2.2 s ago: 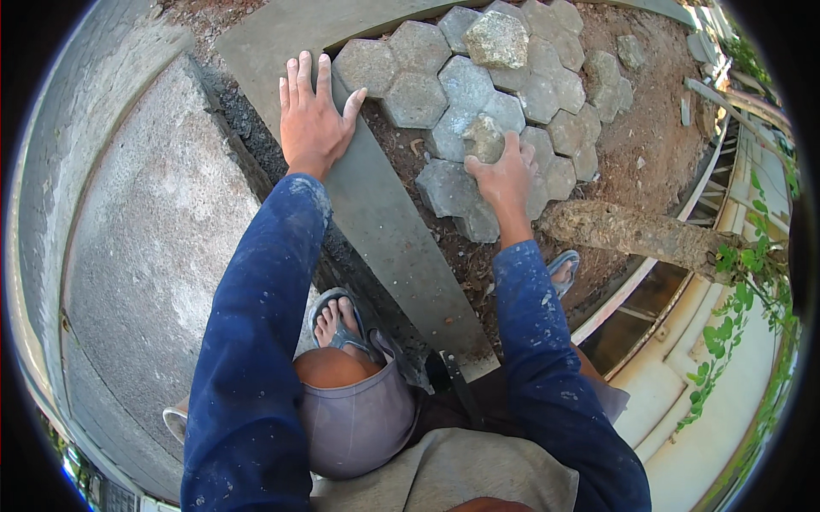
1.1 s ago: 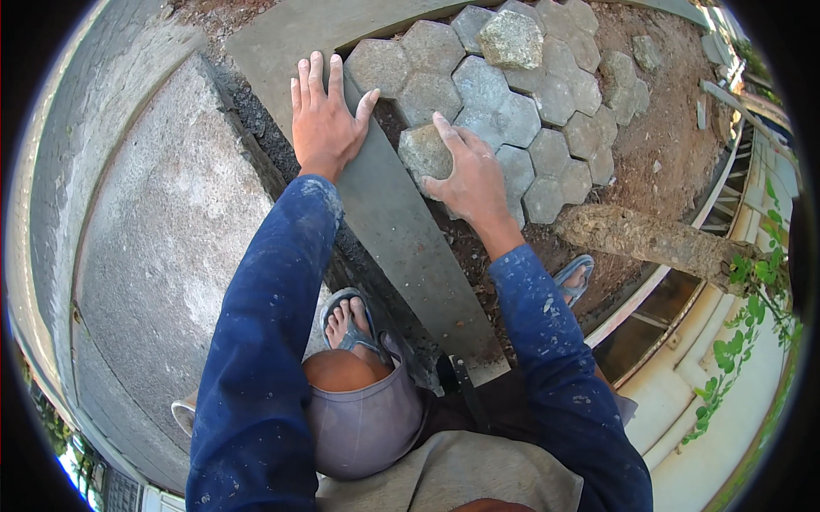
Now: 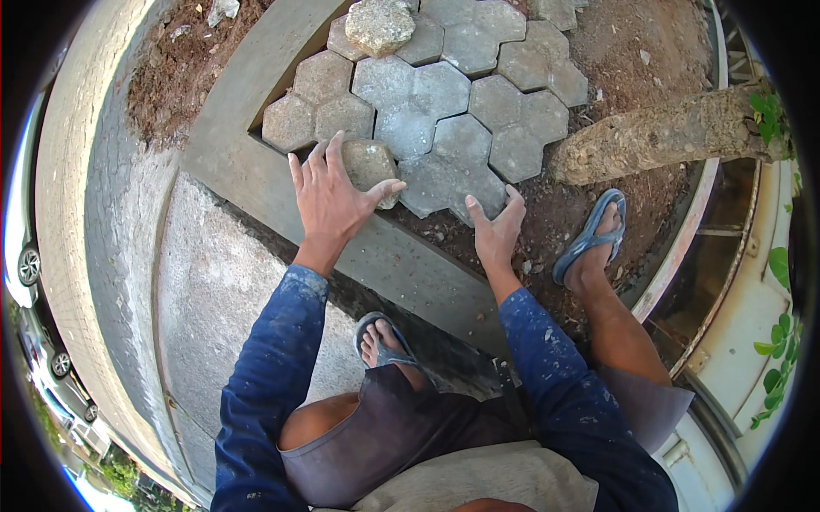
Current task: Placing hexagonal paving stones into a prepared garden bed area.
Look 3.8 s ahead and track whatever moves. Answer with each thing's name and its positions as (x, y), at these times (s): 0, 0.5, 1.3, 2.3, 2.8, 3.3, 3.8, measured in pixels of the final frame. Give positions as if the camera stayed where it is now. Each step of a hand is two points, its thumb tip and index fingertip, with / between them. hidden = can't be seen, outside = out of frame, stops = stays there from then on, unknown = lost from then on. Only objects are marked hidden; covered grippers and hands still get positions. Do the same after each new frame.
rough single hexagonal stone: (369, 170) (379, 157) (535, 247) (559, 227) (556, 217) (553, 216) (535, 227)
left hand: (397, 182)/(335, 132) (405, 181)/(354, 127) (530, 270)/(513, 204) (432, 205)/(403, 180) (363, 161)/(326, 140) (312, 162)/(265, 158) (311, 163)/(263, 159)
right hand: (470, 199)/(510, 187) (480, 200)/(513, 187) (550, 228)/(546, 212) (573, 209)/(579, 199) (537, 214)/(583, 201) (534, 217)/(584, 201) (532, 113)/(576, 103)

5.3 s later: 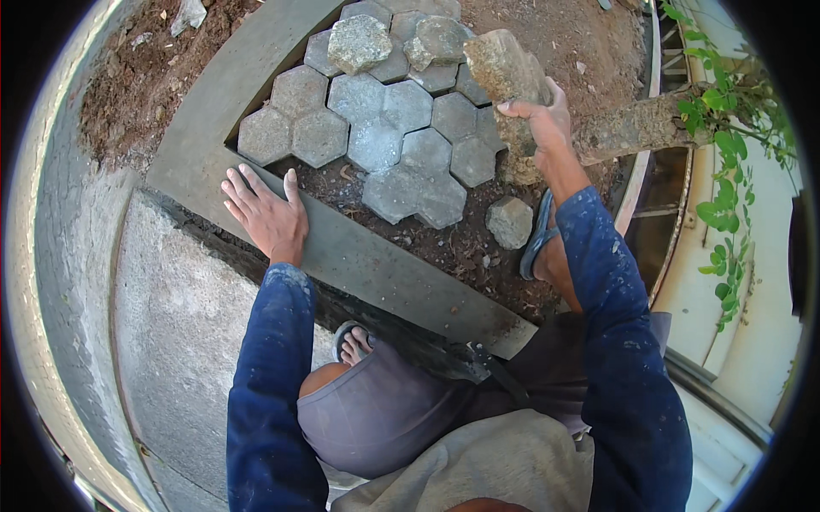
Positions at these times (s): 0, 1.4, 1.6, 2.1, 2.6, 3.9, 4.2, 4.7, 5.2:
rough single hexagonal stone: (510, 221) (362, 97) (369, 105) stops
gray-brown triple-hexagon paver: (511, 96) (477, 139) (477, 139) (467, 155) (505, 227) (482, 241) (472, 236) stops
right hand: (505, 105)/(545, 79) (368, 122)/(376, 73) (383, 134)/(403, 78) (466, 198)/(499, 138) (502, 264)/(540, 217) (470, 275)/(506, 233) (473, 273)/(499, 223) (474, 272)/(491, 217) (472, 271)/(488, 209)

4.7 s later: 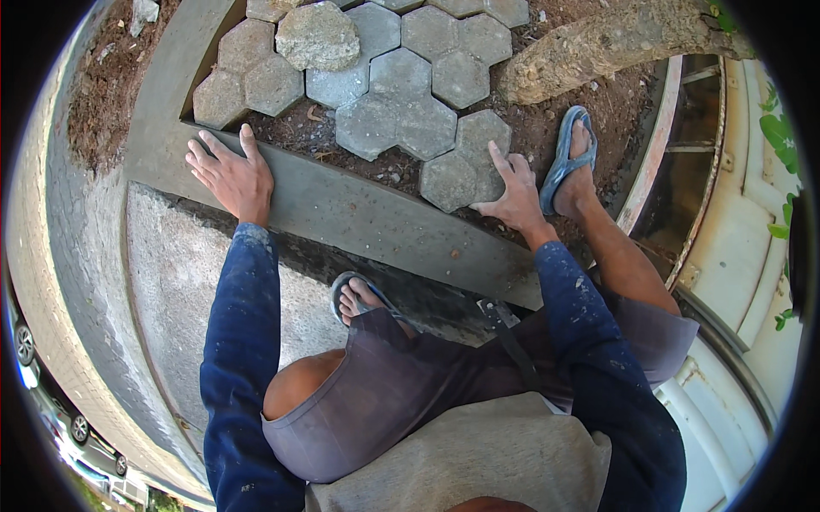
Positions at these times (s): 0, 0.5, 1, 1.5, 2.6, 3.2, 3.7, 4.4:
right hand: (482, 207)/(495, 141) (480, 206)/(491, 133) (483, 189)/(493, 118) (466, 77)/(504, 66) outside outside outside (507, 143)/(510, 148)

